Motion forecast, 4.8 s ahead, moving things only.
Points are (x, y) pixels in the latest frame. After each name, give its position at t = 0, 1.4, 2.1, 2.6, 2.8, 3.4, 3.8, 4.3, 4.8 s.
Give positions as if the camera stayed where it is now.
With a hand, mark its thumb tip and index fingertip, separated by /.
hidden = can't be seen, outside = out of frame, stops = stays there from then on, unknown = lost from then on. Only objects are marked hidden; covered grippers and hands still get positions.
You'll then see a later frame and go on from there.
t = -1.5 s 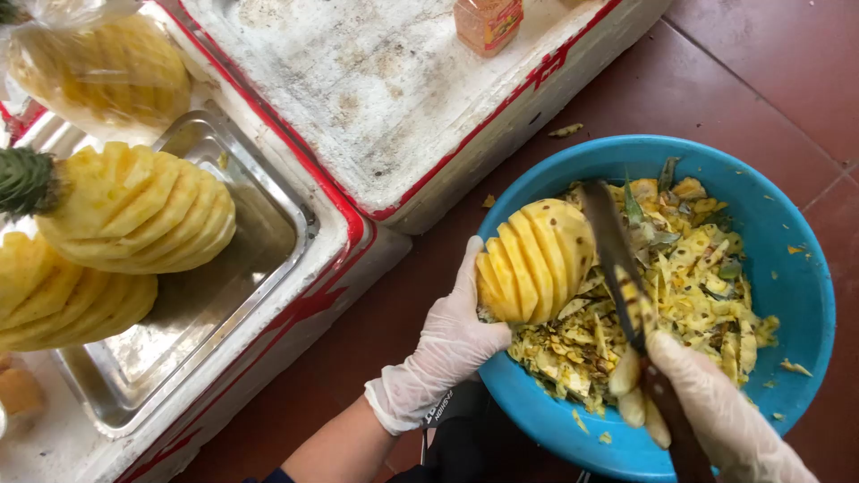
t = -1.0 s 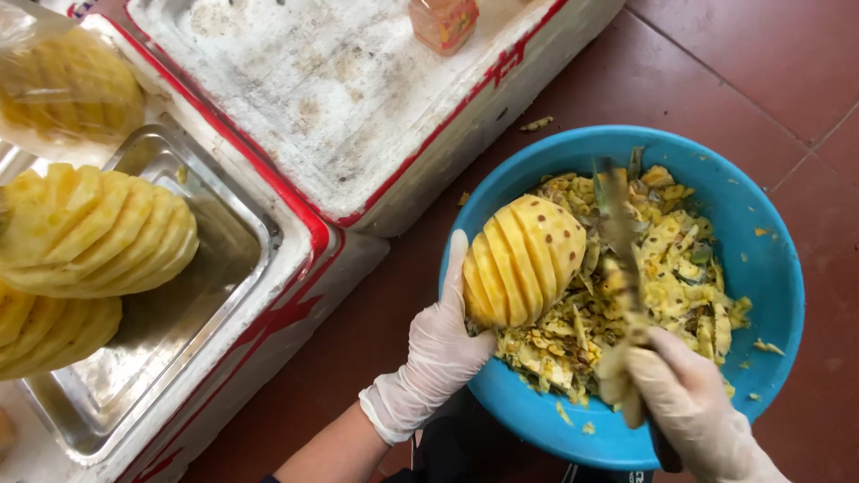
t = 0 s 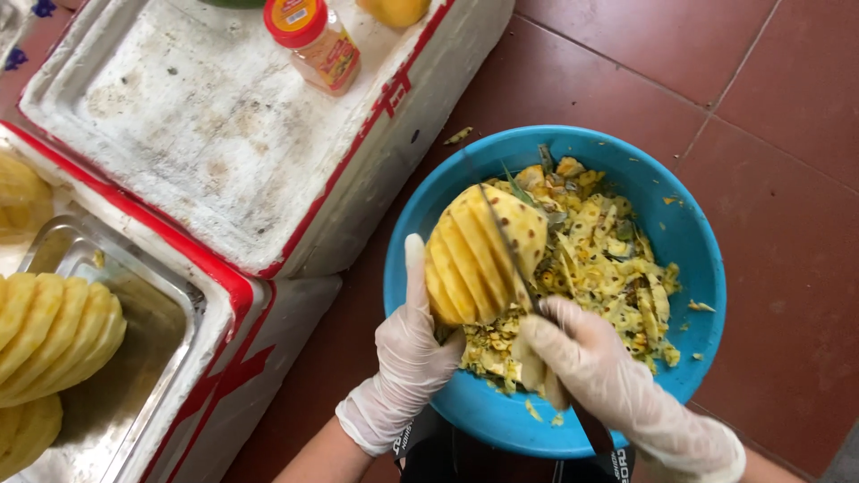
peeled yellow pineapple: (483, 255) (534, 239) (557, 247) (540, 219) (546, 214) (558, 215) (565, 207) (577, 214) (582, 219)
long dark knife with wooden handle: (534, 306) (617, 295) (637, 266) (621, 286) (617, 287) (622, 284) (638, 260) (651, 266) (653, 239)
left hand: (443, 330)/(408, 251) (496, 318)/(467, 217) (491, 305)/(503, 229) (516, 290)/(477, 197) (518, 291)/(480, 195) (528, 287)/(489, 190) (529, 277)/(497, 188) (537, 287)/(512, 186) (536, 295)/(515, 188)
right hand: (521, 320)/(522, 353) (638, 291)/(588, 358) (654, 247)/(607, 319) (611, 313)/(616, 335) (612, 316)/(603, 329) (615, 309)/(601, 318) (631, 276)/(617, 312) (646, 291)/(626, 322) (635, 281)/(623, 296)

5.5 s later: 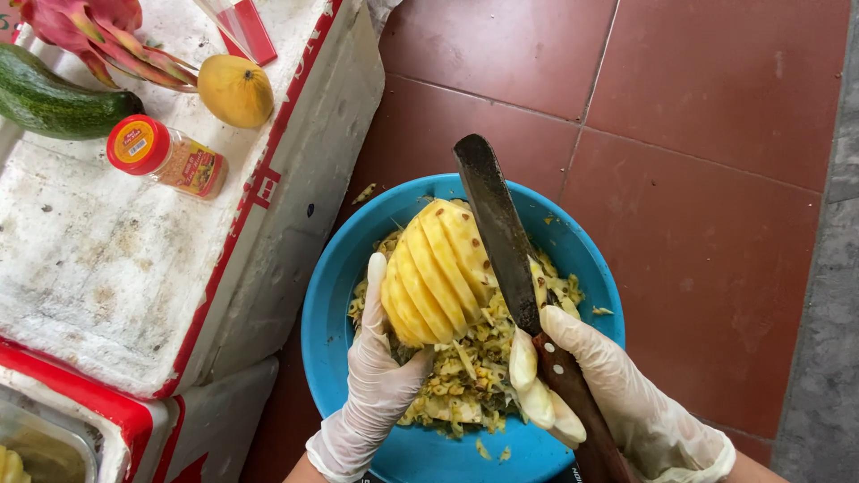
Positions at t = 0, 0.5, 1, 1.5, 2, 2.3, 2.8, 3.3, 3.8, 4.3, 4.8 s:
peeled yellow pineapple: (436, 274) (440, 279) (462, 286) (415, 268) (430, 266) (434, 266) (433, 269) (448, 273) (446, 263) (447, 270) (454, 274)
long dark knife with wooden handle: (529, 318) (527, 320) (546, 282) (512, 347) (508, 329) (502, 330) (498, 331) (498, 311) (514, 314) (513, 316) (512, 305)
left hand: (427, 346)/(370, 261) (432, 351)/(372, 268) (426, 357)/(390, 272) (416, 339)/(360, 264) (424, 348)/(397, 276) (427, 350)/(397, 276) (430, 351)/(406, 282) (443, 349)/(395, 263) (432, 342)/(419, 278) (431, 353)/(422, 280) (429, 359)/(410, 267)
right hand: (544, 310)/(514, 375) (545, 319)/(517, 385) (564, 279)/(526, 319) (517, 369)/(509, 413) (503, 351)/(510, 371) (500, 357)/(515, 374) (499, 363)/(509, 377) (491, 335)/(497, 364) (530, 319)/(505, 380) (527, 322)/(508, 385) (520, 309)/(499, 368)

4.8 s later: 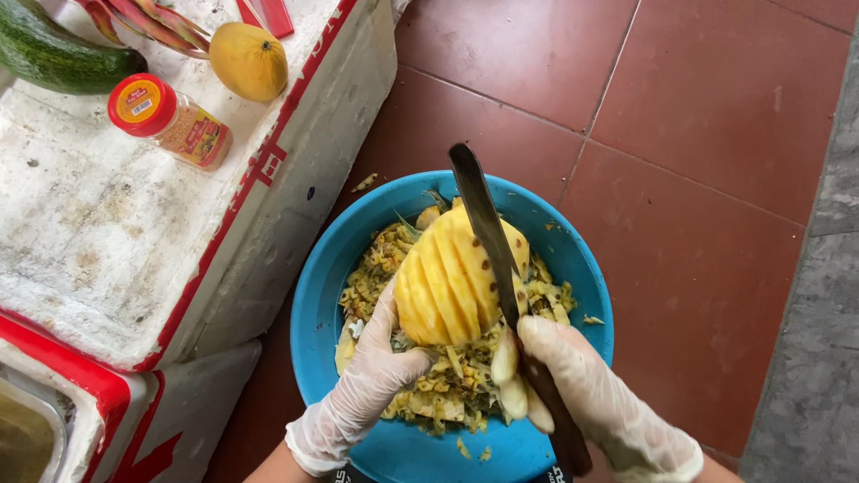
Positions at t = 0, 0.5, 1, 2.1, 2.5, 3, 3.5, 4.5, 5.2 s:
peeled yellow pineapple: (456, 275) (437, 272) (426, 272) (431, 270) (431, 274) (430, 275) (450, 290) (391, 269) (417, 268)
long dark knife with wooden handle: (515, 311) (532, 335) (513, 337) (526, 321) (541, 324) (532, 329) (533, 307) (548, 324) (499, 340)
left hand: (425, 359)/(411, 265) (427, 347)/(391, 266) (425, 347)/(376, 256) (411, 340)/(361, 254) (430, 344)/(375, 262) (427, 349)/(379, 261) (432, 357)/(396, 262) (387, 344)/(331, 250) (402, 345)/(389, 274)
right hand: (523, 316)/(496, 374) (526, 368)/(523, 385) (508, 366)/(521, 393) (520, 336)/(501, 379) (561, 323)/(523, 367) (549, 324)/(522, 396) (553, 288)/(522, 362) (554, 338)/(528, 382) (501, 365)/(502, 378)

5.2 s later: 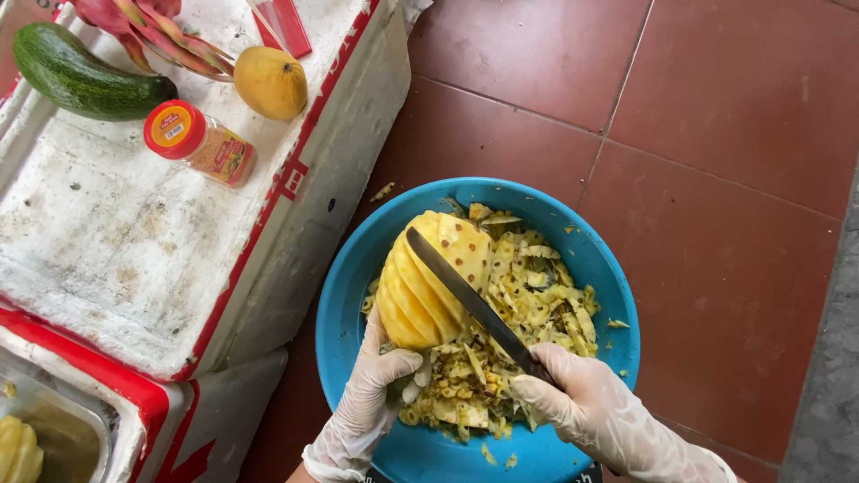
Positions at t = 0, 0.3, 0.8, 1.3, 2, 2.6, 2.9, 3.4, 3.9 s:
peeled yellow pineapple: (431, 279) (435, 283) (444, 277) (449, 284) (469, 297) (513, 316) (512, 325) (446, 270) (438, 270)
long dark knife with wooden handle: (515, 350) (516, 349) (525, 333) (533, 330) (543, 310) (550, 255) (551, 251) (526, 324) (525, 327)
left hand: (417, 357)/(403, 285) (424, 364)/(403, 286) (432, 365)/(391, 259) (427, 360)/(416, 284) (443, 382)/(423, 268) (458, 358)/(407, 287) (429, 279)/(496, 300) (436, 345)/(431, 316) (444, 332)/(429, 299)
right hand: (518, 376)/(519, 388) (513, 375)/(507, 370) (524, 373)/(536, 398) (551, 327)/(522, 388) (554, 313)/(528, 372) (552, 260)/(531, 287) (554, 254)/(531, 278) (535, 358)/(533, 353) (533, 363)/(530, 354)

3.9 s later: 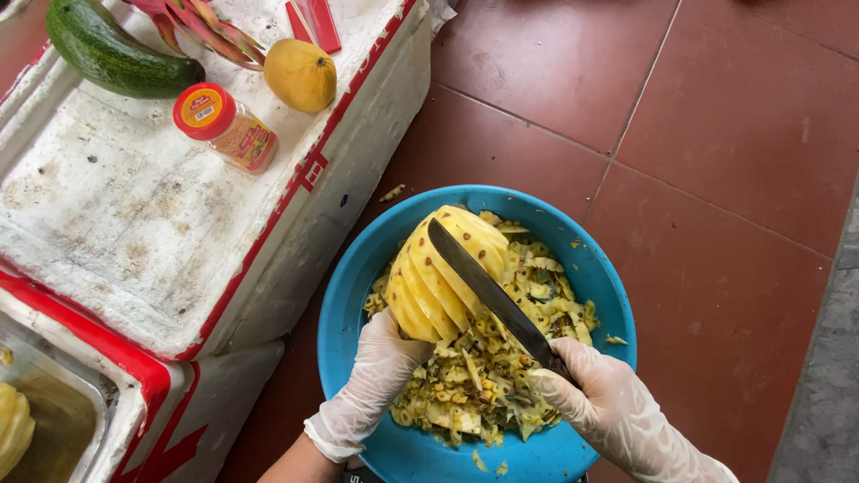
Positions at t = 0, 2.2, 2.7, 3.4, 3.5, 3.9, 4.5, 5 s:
peeled yellow pineapple: (446, 274) (458, 301) (476, 314) (434, 278) (435, 278) (442, 283) (446, 280) (451, 282)
long dark knife with wooden handle: (530, 337) (538, 341) (546, 327) (504, 353) (504, 351) (503, 342) (496, 318) (535, 335)
left hand: (447, 336)/(434, 301) (448, 374)/(442, 327) (461, 368)/(449, 336) (413, 341)/(405, 319) (413, 340)/(404, 318) (415, 342)/(403, 316) (405, 335)/(393, 310) (428, 341)/(417, 312)
right hand: (537, 372)/(532, 364) (563, 353)/(529, 419) (564, 335)/(531, 399) (507, 395)/(516, 388) (508, 393)/(515, 384) (498, 379)/(502, 376) (484, 358)/(485, 356) (535, 367)/(512, 410)

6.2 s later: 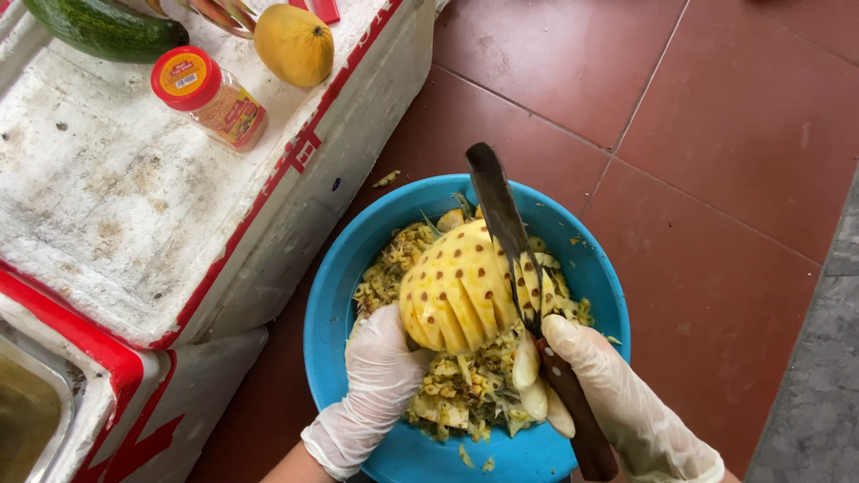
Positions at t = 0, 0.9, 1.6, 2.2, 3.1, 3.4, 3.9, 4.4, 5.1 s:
peeled yellow pineapple: (466, 287) (437, 261) (469, 270) (459, 269) (449, 262) (429, 250) (441, 231) (443, 243) (417, 237)
long dark knife with wooden handle: (534, 315) (486, 336) (503, 315) (523, 329) (566, 309) (497, 325) (494, 312) (489, 267) (501, 308)
left hand: (428, 336)/(416, 302) (404, 320)/(397, 290) (433, 324)/(423, 310) (429, 320)/(419, 304) (405, 312)/(400, 290) (395, 294)/(375, 263) (403, 269)/(389, 251) (413, 278)/(404, 260) (387, 284)/(377, 259)
right hand: (552, 313)/(516, 378) (488, 381)/(494, 375) (498, 358)/(508, 371) (533, 335)/(504, 390) (547, 353)/(535, 358) (480, 373)/(485, 377) (468, 351)/(470, 357) (463, 306)/(467, 309) (509, 317)/(474, 388)

